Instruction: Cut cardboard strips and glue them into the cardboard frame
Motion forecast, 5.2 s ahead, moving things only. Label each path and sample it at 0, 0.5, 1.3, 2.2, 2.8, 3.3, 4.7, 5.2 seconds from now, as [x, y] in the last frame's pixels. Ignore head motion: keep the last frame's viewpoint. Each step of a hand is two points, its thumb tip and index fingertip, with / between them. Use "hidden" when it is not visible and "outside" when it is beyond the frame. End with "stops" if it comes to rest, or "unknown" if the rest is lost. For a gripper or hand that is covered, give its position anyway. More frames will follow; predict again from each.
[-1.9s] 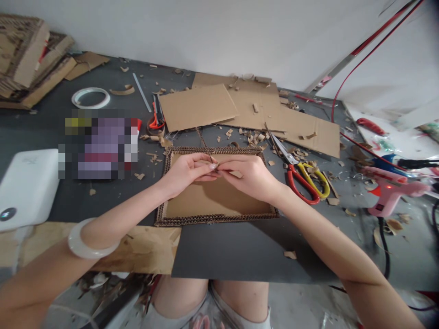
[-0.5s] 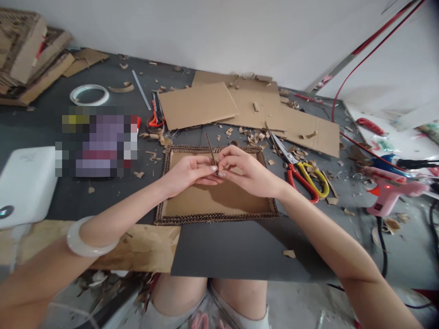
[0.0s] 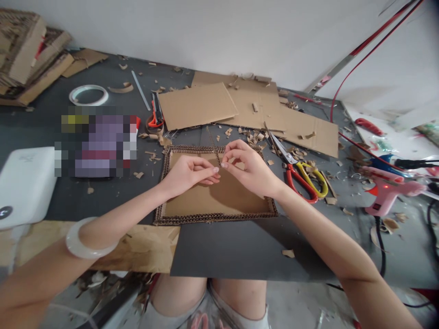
thin corrugated cardboard strip: [219, 159] [218, 150] [215, 151] [211, 157] [221, 162] [221, 163] stops
left hand: [222, 170]/[220, 173] [219, 174]/[222, 175] [216, 172]/[219, 176] [216, 172]/[218, 179] [212, 176]/[210, 184] [212, 175]/[209, 184] [213, 176]/[215, 180] [213, 171]/[213, 178]
right hand: [223, 164]/[223, 169] [221, 168]/[220, 173] [220, 168]/[219, 172] [222, 167]/[218, 175] [221, 173]/[218, 180] [223, 172]/[220, 178] [229, 172]/[230, 178] [228, 169]/[230, 172]

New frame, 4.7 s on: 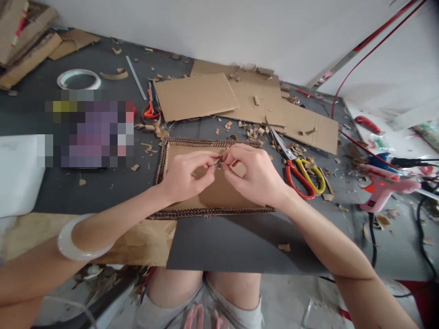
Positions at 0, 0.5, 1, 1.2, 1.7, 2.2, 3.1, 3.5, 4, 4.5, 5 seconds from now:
thin corrugated cardboard strip: [217, 159] [219, 160] [219, 157] [227, 150] [222, 146] [216, 154] stops
left hand: [212, 170]/[214, 174] [212, 164]/[211, 172] [213, 160]/[214, 167] [214, 158]/[215, 162] [212, 152]/[212, 160] [216, 160]/[218, 165] [217, 163]/[218, 170] stops
right hand: [228, 166]/[229, 172] [227, 163]/[229, 166] [266, 132]/[269, 140] [265, 132]/[263, 134] [243, 157]/[228, 157] [225, 160]/[214, 165] stops

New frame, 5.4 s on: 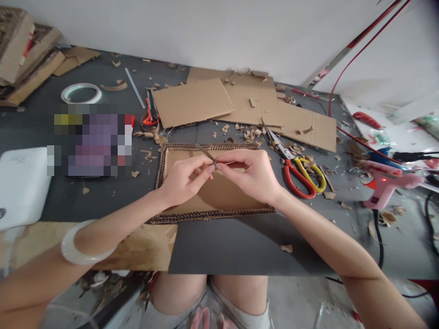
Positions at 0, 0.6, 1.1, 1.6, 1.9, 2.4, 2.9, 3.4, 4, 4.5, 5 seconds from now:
thin corrugated cardboard strip: [211, 157] [213, 157] [216, 160] [216, 161] stops
left hand: [216, 168]/[217, 173] [213, 168]/[215, 173] [217, 175]/[217, 176] [216, 173]/[216, 178] [215, 171]/[215, 176] [218, 175]/[214, 180] [216, 176]/[212, 181] [214, 175]/[211, 181] [215, 175]/[212, 181] [215, 175]/[211, 183] [217, 179]/[209, 183]
right hand: [219, 165]/[211, 166] [220, 165]/[214, 165] [219, 167]/[220, 173] [222, 168]/[222, 172] [221, 168]/[222, 169] [222, 171]/[221, 175] [224, 171]/[224, 175] [220, 172]/[221, 176] [224, 172]/[225, 176] [227, 173]/[231, 175] [219, 176]/[221, 178]

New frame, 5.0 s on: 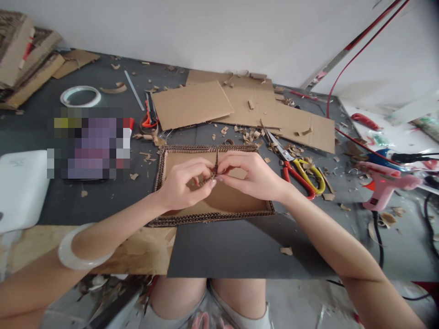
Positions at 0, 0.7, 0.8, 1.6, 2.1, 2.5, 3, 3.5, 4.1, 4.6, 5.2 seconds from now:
left hand: [216, 182]/[208, 185] [215, 179]/[210, 186] [215, 178]/[211, 186] [218, 180]/[212, 181] [215, 177]/[212, 183] [213, 177]/[211, 184] [217, 178]/[213, 180] [212, 178]/[211, 182] [215, 177]/[213, 178] [212, 175]/[212, 179] [210, 174]/[209, 180]
right hand: [218, 178]/[220, 181] [223, 176]/[229, 181] [224, 176]/[230, 180] [221, 176]/[223, 181] [226, 176]/[232, 180] [227, 175]/[233, 178] [221, 174]/[225, 180] [226, 175]/[232, 180] [223, 175]/[225, 180] [226, 175]/[231, 180] [222, 177]/[225, 175]

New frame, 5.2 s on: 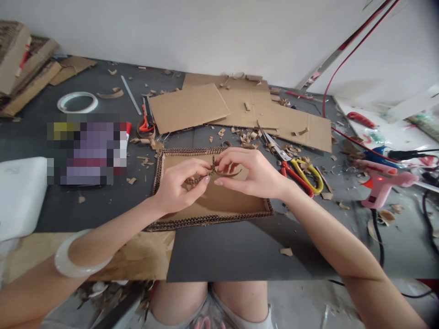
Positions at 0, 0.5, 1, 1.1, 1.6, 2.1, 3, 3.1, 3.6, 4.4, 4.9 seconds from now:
thin corrugated cardboard strip: [209, 172] [209, 175] [206, 178] [205, 178] [206, 177] [205, 178] [203, 179] [205, 178] stops
left hand: [207, 177]/[206, 183] [212, 177]/[210, 180] [210, 180]/[207, 185] [209, 179]/[205, 185] [213, 179]/[212, 179] [211, 179]/[208, 185] [211, 178]/[211, 182] [212, 178]/[212, 181] stops
right hand: [219, 180]/[222, 177] [222, 176]/[223, 182] [227, 179]/[232, 182] [228, 177]/[233, 181] [222, 177]/[223, 183] [225, 179]/[229, 184] [238, 155]/[241, 161] [244, 143]/[250, 148] [221, 168]/[216, 173] [218, 173]/[213, 183] [219, 174]/[215, 182]

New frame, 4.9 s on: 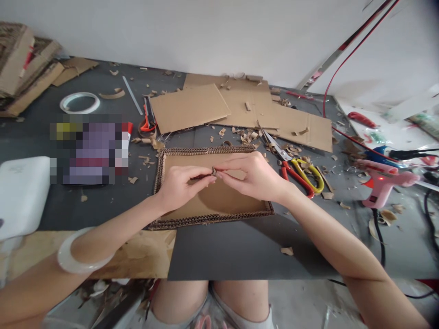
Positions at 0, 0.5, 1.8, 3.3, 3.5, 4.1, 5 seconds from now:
right hand: [220, 173]/[216, 182] [218, 173]/[213, 183] [218, 174]/[213, 182] [230, 163]/[228, 170] [234, 153]/[237, 161] [221, 170]/[215, 182] [222, 170]/[218, 178]

